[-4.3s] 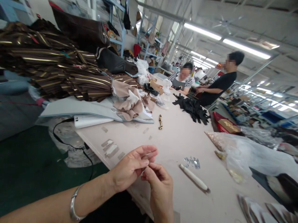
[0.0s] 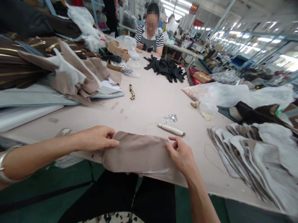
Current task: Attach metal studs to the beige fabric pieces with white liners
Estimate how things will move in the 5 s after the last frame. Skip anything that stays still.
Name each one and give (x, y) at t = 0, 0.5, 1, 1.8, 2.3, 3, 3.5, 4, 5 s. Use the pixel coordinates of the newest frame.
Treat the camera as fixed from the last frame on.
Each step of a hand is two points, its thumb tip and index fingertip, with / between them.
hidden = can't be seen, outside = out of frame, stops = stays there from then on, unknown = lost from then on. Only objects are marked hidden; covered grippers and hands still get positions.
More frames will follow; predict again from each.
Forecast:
beige ribbed fabric piece with white liner: (139, 153) (132, 155) (134, 154) (138, 155) (138, 156) (137, 159) (138, 160) (138, 169) (137, 188)
left hand: (118, 139)/(113, 141) (129, 138)/(132, 137) (134, 139)/(135, 140) (139, 147)/(137, 148) (139, 147)/(139, 149) (141, 151)/(139, 151) (138, 148)/(135, 151) (130, 162)/(127, 169) (129, 185)/(135, 187)
right hand: (169, 143)/(168, 140) (145, 140)/(142, 140) (147, 146)/(148, 145) (146, 147)/(147, 146) (146, 147)/(145, 146) (143, 149)/(144, 146) (147, 150)/(142, 145) (145, 168)/(141, 170) (143, 182)/(142, 182)

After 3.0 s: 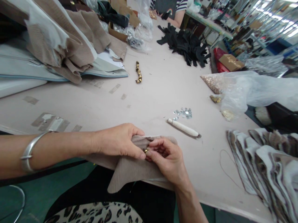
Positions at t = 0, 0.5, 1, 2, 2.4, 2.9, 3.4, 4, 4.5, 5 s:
beige ribbed fabric piece with white liner: (137, 166) (139, 168) (139, 189) outside (130, 214) outside outside outside (139, 184) (154, 140)
gold metal stud: (146, 151) hidden hidden hidden hidden (132, 196) (138, 214) hidden hidden hidden
left hand: (145, 158)/(141, 154) (140, 150)/(136, 153) (128, 179)/(123, 183) outside (124, 206)/(128, 214) (132, 216)/(134, 173) outside/(144, 185) outside (133, 168)/(147, 168) (141, 150)/(144, 152)
right hand: (146, 152)/(149, 148) (152, 155)/(146, 148) (149, 192)/(143, 192) (144, 219)/(142, 212) (146, 208)/(140, 207) (139, 200)/(145, 202) (146, 206)/(149, 213) outside (159, 184)/(147, 182) (156, 163)/(148, 158)

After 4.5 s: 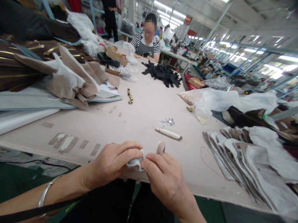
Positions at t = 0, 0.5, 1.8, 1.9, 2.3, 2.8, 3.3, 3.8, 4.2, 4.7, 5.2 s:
beige ribbed fabric piece with white liner: (137, 164) (147, 143) (142, 145) (143, 144) (148, 148) (148, 147) (148, 147) (147, 147) (141, 142) stops
small silver washer: hidden hidden hidden hidden hidden hidden (160, 122) (160, 127) (139, 150) stops
left hand: (133, 153)/(142, 153) (137, 152)/(140, 154) (128, 157)/(140, 155) (127, 158)/(140, 155) (121, 160)/(141, 155) (123, 160)/(140, 156) (123, 158)/(141, 154) (128, 157)/(138, 155) (130, 159)/(138, 156) (130, 159)/(136, 158) (130, 158)/(136, 158)
right hand: (150, 161)/(142, 165) (150, 160)/(144, 158) (144, 149)/(144, 152) (144, 150)/(144, 152) (164, 124)/(162, 124) (163, 125)/(160, 121) (163, 126)/(161, 125) (158, 130)/(161, 125) (141, 150)/(139, 146) (140, 150)/(140, 148) (140, 149)/(141, 148)

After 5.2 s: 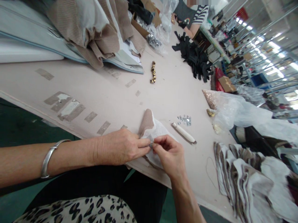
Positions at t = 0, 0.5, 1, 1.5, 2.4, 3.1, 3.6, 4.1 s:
beige ribbed fabric piece with white liner: (154, 135) (154, 135) (154, 137) (160, 143) (158, 138) (157, 138) (157, 136) (154, 133)
white-handled hand tool: (184, 133) (184, 133) (184, 133) (188, 129) (167, 152) (165, 150) (164, 148) (168, 160)
right hand: (154, 144)/(154, 143) (154, 146)/(152, 145) (157, 143)/(151, 140) (188, 131)/(189, 126) (201, 147)/(190, 164) (197, 142)/(190, 160) (193, 141)/(187, 159) (162, 134)/(160, 156)

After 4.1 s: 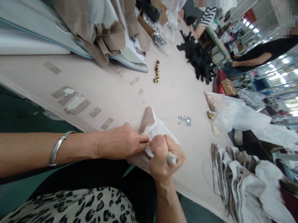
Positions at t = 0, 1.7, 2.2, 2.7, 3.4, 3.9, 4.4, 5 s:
beige ribbed fabric piece with white liner: hidden hidden hidden hidden hidden outside outside (163, 120)
white-handled hand tool: (169, 157) (221, 183) (217, 166) (215, 157) (203, 153) stops
gold metal stud: hidden hidden hidden (139, 111) (134, 123) hidden hidden hidden
right hand: (164, 133)/(160, 154) (240, 194)/(225, 172) (271, 212)/(272, 193) (222, 160)/(227, 155) (135, 132)/(135, 120) unknown

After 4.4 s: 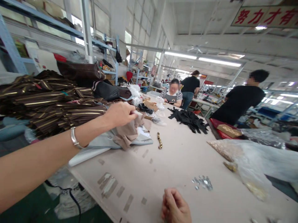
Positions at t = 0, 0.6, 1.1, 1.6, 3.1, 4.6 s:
beige ribbed fabric piece with white liner: (133, 124) (163, 186) (184, 207) (182, 208) outside outside
left hand: (135, 115)/(130, 117) (176, 162)/(162, 165) (176, 156)/(161, 160) (180, 176)/(175, 177) outside outside
right hand: (166, 187)/(163, 200) (172, 195)/(166, 179) outside (214, 212)/(198, 195) outside outside

